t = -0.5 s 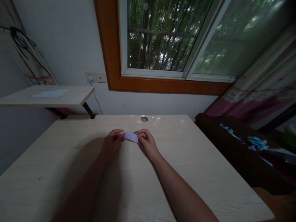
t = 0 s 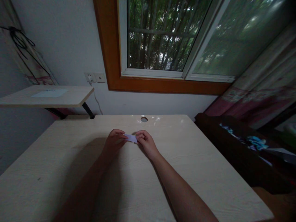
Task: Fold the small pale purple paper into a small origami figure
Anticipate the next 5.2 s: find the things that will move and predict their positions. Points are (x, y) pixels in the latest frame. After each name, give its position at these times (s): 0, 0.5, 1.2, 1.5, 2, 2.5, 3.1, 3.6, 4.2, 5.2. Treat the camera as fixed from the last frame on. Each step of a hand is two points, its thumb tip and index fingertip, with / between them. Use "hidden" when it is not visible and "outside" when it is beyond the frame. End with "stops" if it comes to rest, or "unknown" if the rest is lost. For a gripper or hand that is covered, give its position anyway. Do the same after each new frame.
left hand: (126, 140)/(127, 138) (126, 139)/(127, 139) (125, 138)/(127, 139) (126, 138)/(126, 138) (127, 140)/(129, 139) (127, 140)/(129, 141) (127, 139)/(128, 140) (127, 140)/(128, 141) (127, 141)/(128, 142) (129, 145)/(130, 142)
right hand: (137, 137)/(137, 134) (138, 136)/(135, 135) (135, 139)/(133, 137) (134, 139)/(134, 133) (134, 141)/(135, 131) (133, 142)/(134, 131) (133, 140)/(132, 139) (132, 141)/(130, 140) (133, 142)/(130, 142) (133, 142)/(132, 143)

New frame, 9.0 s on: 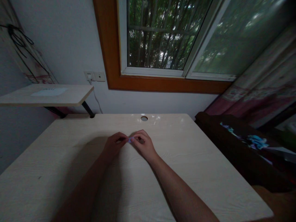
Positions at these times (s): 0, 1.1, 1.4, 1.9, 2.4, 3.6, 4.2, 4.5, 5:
left hand: (127, 140)/(127, 140) (129, 142)/(128, 143) (127, 139)/(127, 139) (128, 140)/(127, 137) (128, 139)/(126, 134) (128, 139)/(126, 142) (129, 141)/(129, 145) stops

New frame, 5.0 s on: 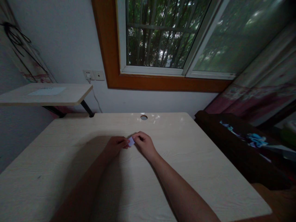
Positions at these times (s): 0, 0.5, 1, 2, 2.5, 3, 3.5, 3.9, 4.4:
left hand: (129, 141)/(129, 146) (127, 138)/(128, 142) (129, 141)/(128, 143) (129, 142)/(127, 145) (129, 141)/(128, 144) (128, 139)/(127, 141) (128, 140)/(127, 141) (126, 138)/(126, 140) (125, 136)/(126, 138)

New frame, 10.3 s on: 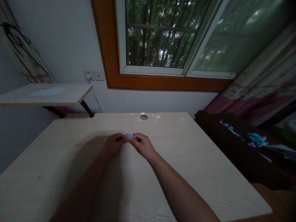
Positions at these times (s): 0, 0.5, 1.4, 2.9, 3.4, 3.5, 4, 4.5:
left hand: (127, 139)/(126, 141) (127, 139)/(128, 140) (126, 137)/(125, 132) (127, 140)/(127, 142) stops

